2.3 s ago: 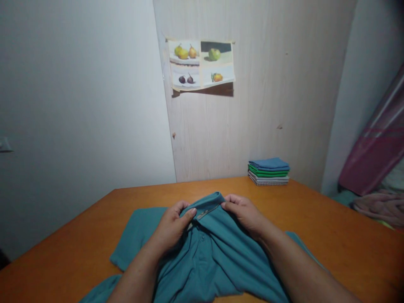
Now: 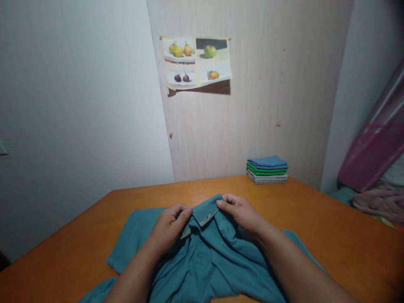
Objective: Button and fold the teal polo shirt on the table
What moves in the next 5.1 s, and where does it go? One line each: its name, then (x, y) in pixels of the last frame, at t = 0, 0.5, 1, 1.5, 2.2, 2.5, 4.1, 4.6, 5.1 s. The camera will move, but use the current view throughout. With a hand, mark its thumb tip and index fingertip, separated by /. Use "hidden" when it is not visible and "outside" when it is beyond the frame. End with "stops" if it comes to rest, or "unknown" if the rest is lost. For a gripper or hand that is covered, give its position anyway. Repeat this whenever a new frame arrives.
teal polo shirt: (203, 255) (201, 256) (201, 252) (198, 257) (206, 280) (219, 295) (196, 274) (189, 247) (200, 235)
left hand: (191, 209)/(190, 219) (171, 198)/(173, 205) (172, 259)/(166, 253) (134, 245)/(137, 246) (127, 282)/(128, 259) outside outside (104, 222)/(116, 230) unknown
right hand: (217, 202)/(218, 207) (223, 197)/(224, 202) (227, 194)/(226, 196) (237, 190)/(240, 192) (245, 192)/(247, 189) (245, 190)/(245, 192) (246, 250)/(247, 240) (253, 212)/(254, 214) outside

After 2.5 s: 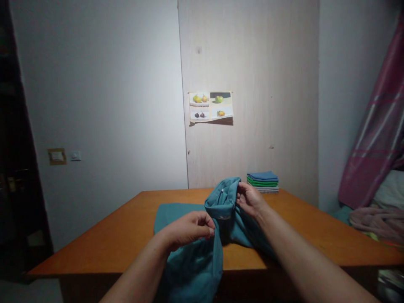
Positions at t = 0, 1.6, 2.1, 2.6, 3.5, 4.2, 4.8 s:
teal polo shirt: (218, 227) (206, 231) (202, 217) (212, 178) (213, 215) (216, 220) (215, 222)
left hand: (213, 233)/(212, 230) (172, 238)/(168, 240) (161, 195)/(164, 201) (166, 170)/(154, 145) (176, 187)/(168, 175) (174, 227)/(167, 234) (163, 222)/(160, 218)
right hand: (235, 185)/(235, 186) (237, 224)/(239, 220) (243, 204)/(244, 205) (275, 163)/(279, 156) (244, 191)/(245, 179) unknown

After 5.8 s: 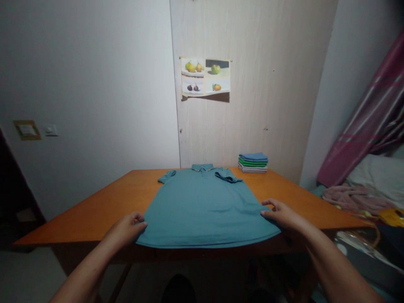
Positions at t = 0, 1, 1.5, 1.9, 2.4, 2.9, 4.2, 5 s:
teal polo shirt: (203, 208) (203, 205) (201, 211) (201, 220) (202, 213) (205, 211) (201, 207) (201, 210)
left hand: (146, 223)/(143, 224) (171, 243)/(189, 228) (170, 262)/(178, 259) unknown
right hand: (263, 212)/(262, 206) (259, 243)/(241, 225) (268, 251)/(254, 243) (274, 282)/(257, 266) (232, 200)/(231, 185) (262, 173)/(261, 173) (207, 179)/(206, 179) (201, 177)/(203, 176)

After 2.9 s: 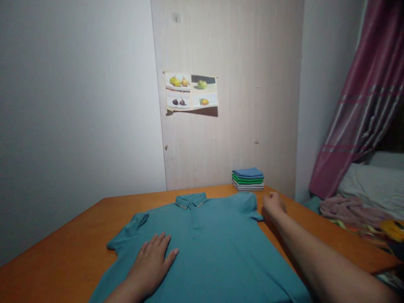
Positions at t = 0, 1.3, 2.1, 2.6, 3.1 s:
right hand: (263, 195)/(261, 194) (199, 206)/(198, 205) (192, 202)/(194, 201) (182, 212)/(187, 204) (187, 208)/(191, 203)

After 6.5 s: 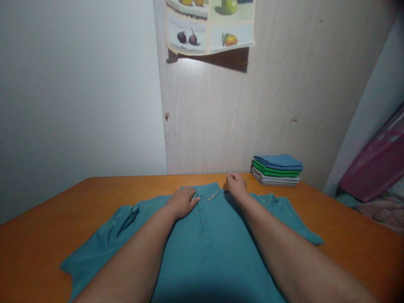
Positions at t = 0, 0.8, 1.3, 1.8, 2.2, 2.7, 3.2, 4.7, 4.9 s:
teal polo shirt: (203, 246) (200, 249) (191, 265) (191, 266) (190, 268) (191, 276) (191, 272) (176, 287) (179, 285)
left hand: (200, 199)/(197, 193) (175, 189)/(174, 184) (113, 221)/(102, 229) (97, 223)/(95, 225) (83, 220)/(82, 201) (113, 224)/(119, 216) (83, 289)/(95, 272) (76, 285)/(88, 282) (81, 283)/(88, 285)

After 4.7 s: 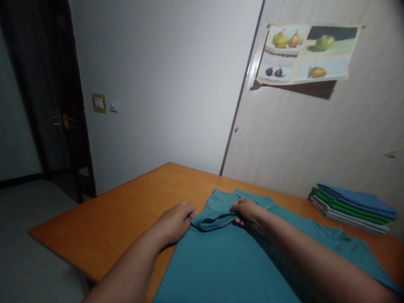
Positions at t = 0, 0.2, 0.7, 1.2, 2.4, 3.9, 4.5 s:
teal polo shirt: (243, 255) (244, 256) (241, 260) (238, 257) (267, 268) (271, 255) (255, 254)
left hand: (187, 221)/(192, 222) (189, 221)/(192, 224) (196, 225)/(192, 224) (200, 233)/(200, 227) (218, 219)/(209, 222) (330, 296)/(306, 259) (331, 296)/(306, 259)
right hand: (230, 209)/(233, 206) (231, 211)/(233, 209) (213, 237)/(213, 236) (207, 202)/(212, 194) (293, 262)/(283, 237) (324, 223)/(322, 221) (329, 229)/(330, 237)

